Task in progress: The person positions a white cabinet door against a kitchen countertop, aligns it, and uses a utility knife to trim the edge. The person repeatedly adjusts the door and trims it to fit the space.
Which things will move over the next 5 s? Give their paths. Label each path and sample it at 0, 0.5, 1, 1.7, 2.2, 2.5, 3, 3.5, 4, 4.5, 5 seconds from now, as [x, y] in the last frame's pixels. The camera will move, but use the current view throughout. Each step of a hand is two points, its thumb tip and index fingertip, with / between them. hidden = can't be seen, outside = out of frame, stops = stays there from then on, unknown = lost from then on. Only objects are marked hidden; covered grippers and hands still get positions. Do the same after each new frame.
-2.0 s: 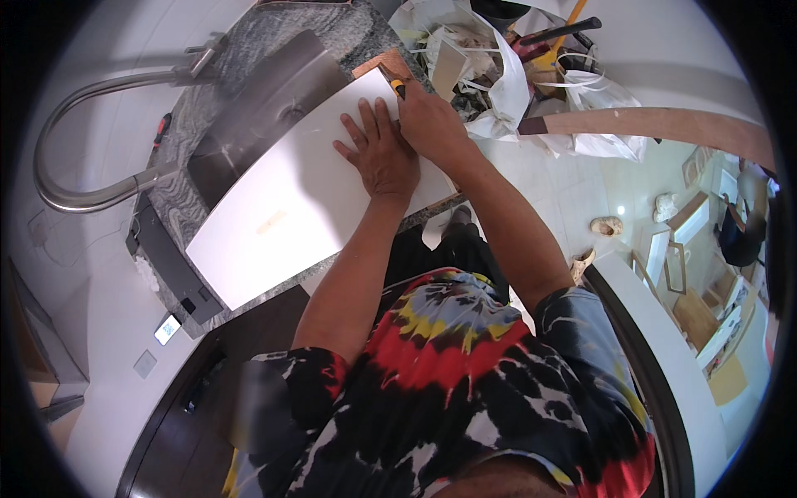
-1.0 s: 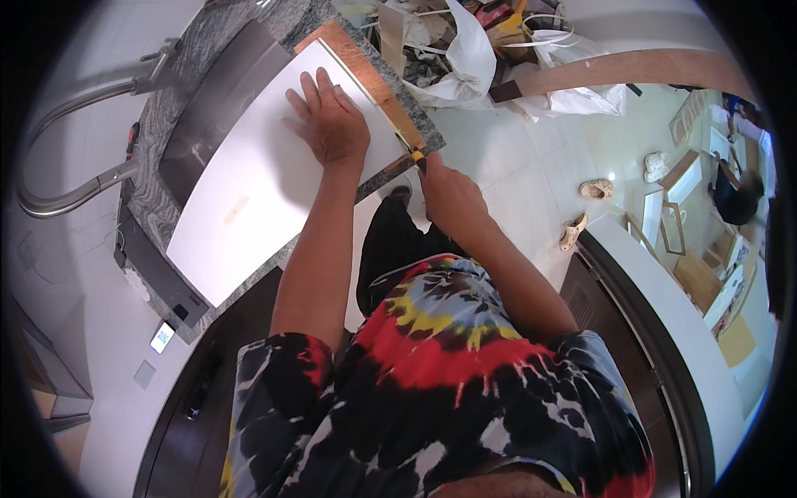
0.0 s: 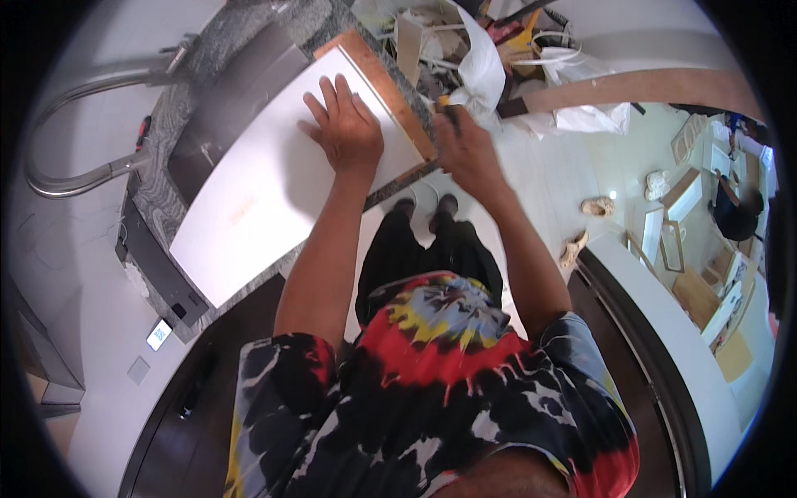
yellow and black utility knife: [446, 107] [360, 63] [357, 63] [429, 170] [439, 190] [444, 191] [374, 65] [353, 58] [406, 85] [386, 102] [427, 170]
right hand: [437, 121]/[447, 123] [360, 80]/[374, 76] [362, 89]/[373, 81] [440, 192]/[445, 187] [438, 204]/[451, 205] [441, 202]/[454, 203] [373, 83]/[389, 81] [361, 80]/[369, 74] [404, 106]/[418, 105] [392, 116]/[403, 113] [433, 190]/[443, 190]

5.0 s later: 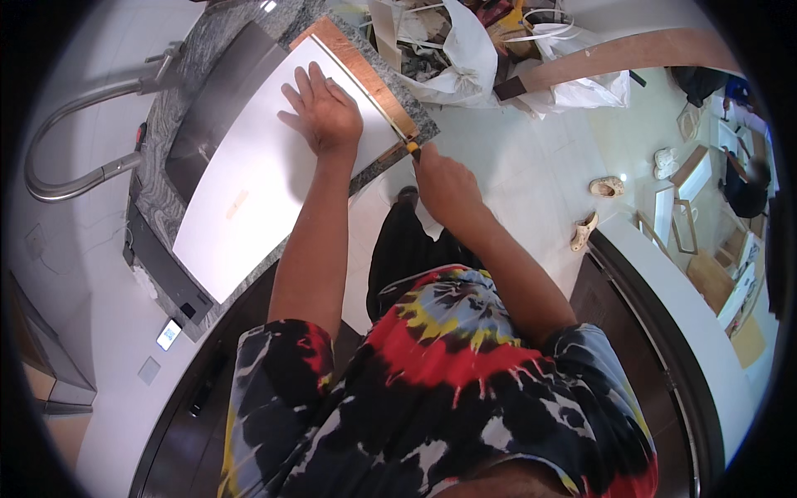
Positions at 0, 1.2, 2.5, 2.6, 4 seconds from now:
yellow and black utility knife: [413, 149] [426, 155] [454, 115] [446, 115] [417, 156]
thin white edge strip: hidden [360, 79] [360, 79] [360, 79] [381, 69]
left hand: [331, 87]/[312, 68] [319, 67]/[297, 55] [278, 48]/[265, 43] [296, 54]/[281, 43] [342, 93]/[321, 76]
right hand: [421, 169]/[432, 168] [429, 168]/[442, 169] [426, 128]/[453, 134] [426, 130]/[448, 136] [427, 168]/[437, 167]

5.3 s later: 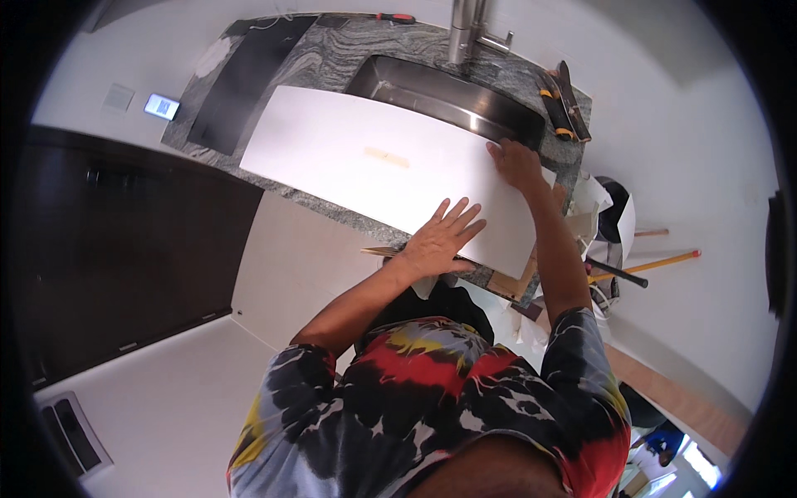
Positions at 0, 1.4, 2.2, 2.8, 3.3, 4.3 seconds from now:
white cabinet door: [401, 172] [300, 180] [490, 256] [483, 272] [507, 307] [569, 346]
short brown wooden board: [513, 281] [513, 281] [506, 288] [574, 241] [578, 209] [578, 209]
black sanding block: [511, 141] [391, 91] [515, 318] [578, 258] [540, 337] [566, 312]
left hand: [470, 271]/[482, 223] [432, 247]/[444, 224] [433, 188]/[439, 168] [407, 193]/[408, 173] [446, 233]/[449, 213] [540, 281]/[548, 255]
right hand: [492, 150]/[503, 152] [379, 86]/[383, 72] [505, 324]/[524, 315] [569, 260]/[579, 248] [528, 339]/[534, 334] [547, 311]/[581, 304]

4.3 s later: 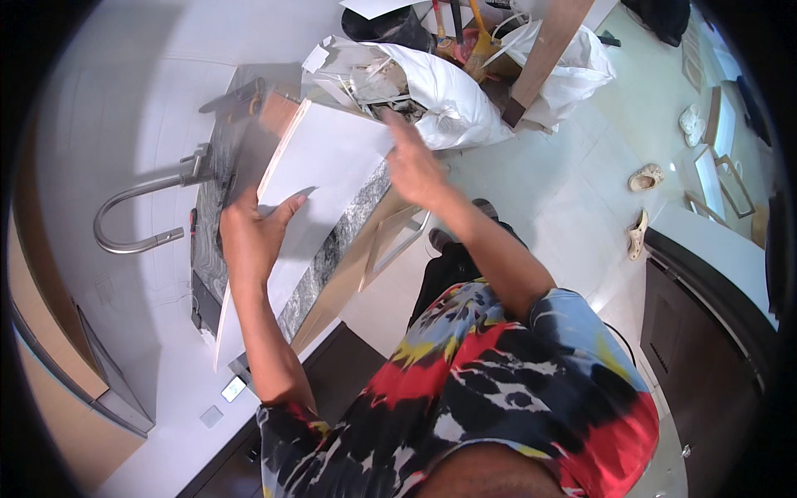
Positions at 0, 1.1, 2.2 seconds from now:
black sanding block: [391, 124] [388, 122] [380, 112]

